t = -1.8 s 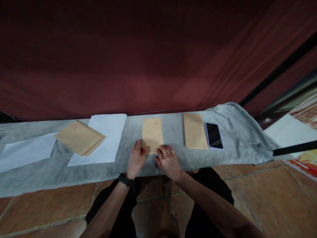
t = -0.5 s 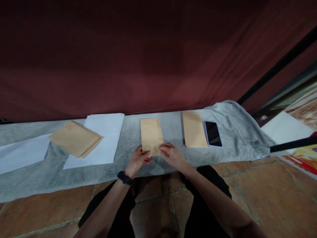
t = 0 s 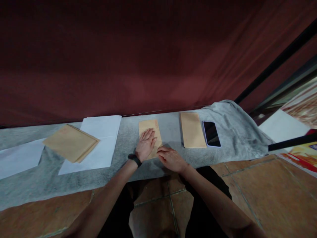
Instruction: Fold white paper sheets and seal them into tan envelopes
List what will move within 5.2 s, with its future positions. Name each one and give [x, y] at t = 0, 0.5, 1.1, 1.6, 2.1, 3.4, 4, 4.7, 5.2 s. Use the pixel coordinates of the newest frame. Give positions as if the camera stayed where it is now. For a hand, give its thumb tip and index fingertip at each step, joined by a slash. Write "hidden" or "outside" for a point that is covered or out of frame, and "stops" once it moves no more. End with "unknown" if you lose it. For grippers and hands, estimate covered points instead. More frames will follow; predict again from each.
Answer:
left hand: [155, 139]/[155, 133] [160, 140]/[160, 131] [163, 161]/[165, 150] [166, 170]/[166, 156] [168, 173]/[167, 156] [165, 173]/[168, 161] [152, 153]/[153, 154] [154, 149]/[156, 140] [159, 135]/[160, 128]
right hand: [159, 156]/[156, 158] [160, 155]/[158, 159] [161, 139]/[158, 143] [151, 149]/[147, 142] [149, 135]/[148, 127] [148, 142]/[146, 131] [148, 156]/[141, 150] [147, 176]/[143, 168] [147, 164]/[145, 170]

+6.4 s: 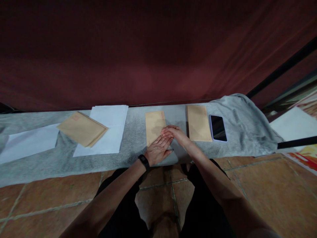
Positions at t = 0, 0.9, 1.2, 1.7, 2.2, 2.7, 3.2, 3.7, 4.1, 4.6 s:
left hand: [171, 152]/[172, 140] [173, 165]/[173, 145] [170, 169]/[174, 150] [165, 146]/[168, 147] [162, 135]/[164, 128] [167, 129]/[166, 121] [168, 143]/[171, 133] [173, 160]/[173, 145] [170, 161]/[173, 150] unknown
right hand: [166, 128]/[163, 132] [161, 130]/[160, 121] [161, 131]/[161, 122] [161, 139]/[160, 128] [152, 160]/[148, 150] [155, 153]/[151, 156] [167, 133]/[163, 142] [170, 131]/[168, 135] [171, 132]/[168, 134] [169, 134]/[169, 136]

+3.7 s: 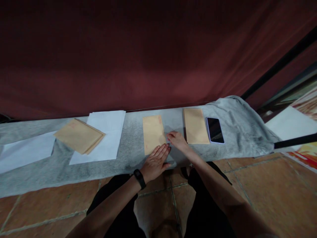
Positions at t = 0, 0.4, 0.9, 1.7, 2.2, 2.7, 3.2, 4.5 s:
tan envelope: [154, 134] [154, 134] [154, 134] [153, 127] [157, 120] [164, 116] [195, 125] [195, 125]
right hand: [168, 135]/[166, 139] [169, 136]/[166, 138] [167, 138]/[167, 140] [165, 135]/[167, 139] [167, 134]/[167, 135] [172, 136]/[174, 138] [198, 139]/[200, 141] [202, 139]/[200, 144]

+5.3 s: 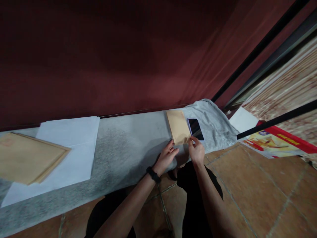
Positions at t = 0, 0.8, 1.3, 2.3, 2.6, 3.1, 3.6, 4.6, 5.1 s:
white paper sheet: [69, 153] [69, 153] [69, 153] [69, 153] [66, 149] [67, 149] [70, 150] [128, 141] [137, 139]
left hand: [179, 149]/[177, 140] [182, 155]/[178, 140] [120, 144]/[112, 135] [90, 155]/[85, 155] [91, 155]/[85, 154] [88, 159]/[85, 154] [90, 159]/[86, 156] [146, 147]/[144, 144] [121, 150]/[117, 141]
right hand: [192, 140]/[190, 138] [192, 141]/[190, 139] [161, 148]/[155, 146] [142, 149]/[136, 152] [142, 150]/[136, 152] [142, 149]/[137, 152] [142, 149]/[137, 151] [145, 140]/[144, 139] [155, 136]/[151, 133]

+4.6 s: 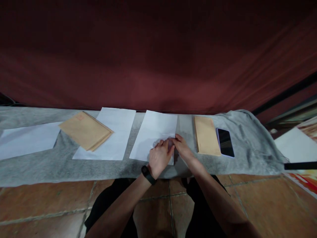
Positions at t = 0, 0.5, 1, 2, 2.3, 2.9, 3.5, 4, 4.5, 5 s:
white paper sheet: [155, 136] [162, 136] stops
left hand: [171, 146]/[168, 142] [148, 143]/[146, 134] [144, 145]/[146, 135] [159, 147]/[152, 136] [156, 148]/[147, 137] [163, 145]/[162, 135] [153, 138]/[146, 130] [163, 131]/[161, 123] [157, 127]/[152, 119] [159, 124]/[155, 117]
right hand: [170, 139]/[168, 138] [179, 137]/[175, 133] [180, 139]/[180, 131] [167, 148]/[172, 137] [171, 148]/[177, 137] [163, 142]/[165, 133] [172, 138]/[177, 130] [165, 130]/[165, 125] [169, 127]/[172, 121] [175, 126]/[178, 120]

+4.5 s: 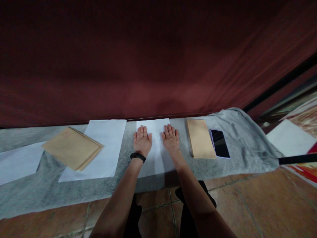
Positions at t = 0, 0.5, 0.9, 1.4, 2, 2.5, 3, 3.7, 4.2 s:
left hand: [150, 135]/[144, 127] [151, 132]/[147, 125] [157, 129]/[154, 122] [145, 141]/[141, 132] [154, 144]/[152, 135] [149, 144]/[144, 135] [158, 157]/[158, 145] [151, 164]/[150, 149] [153, 175]/[154, 160]
right hand: [163, 133]/[165, 126] [168, 132]/[171, 125] [162, 136]/[166, 128] [162, 135]/[166, 128] [151, 129]/[153, 123] [168, 129]/[171, 122] [160, 155]/[161, 144] [169, 159]/[170, 147] [171, 164]/[172, 151]

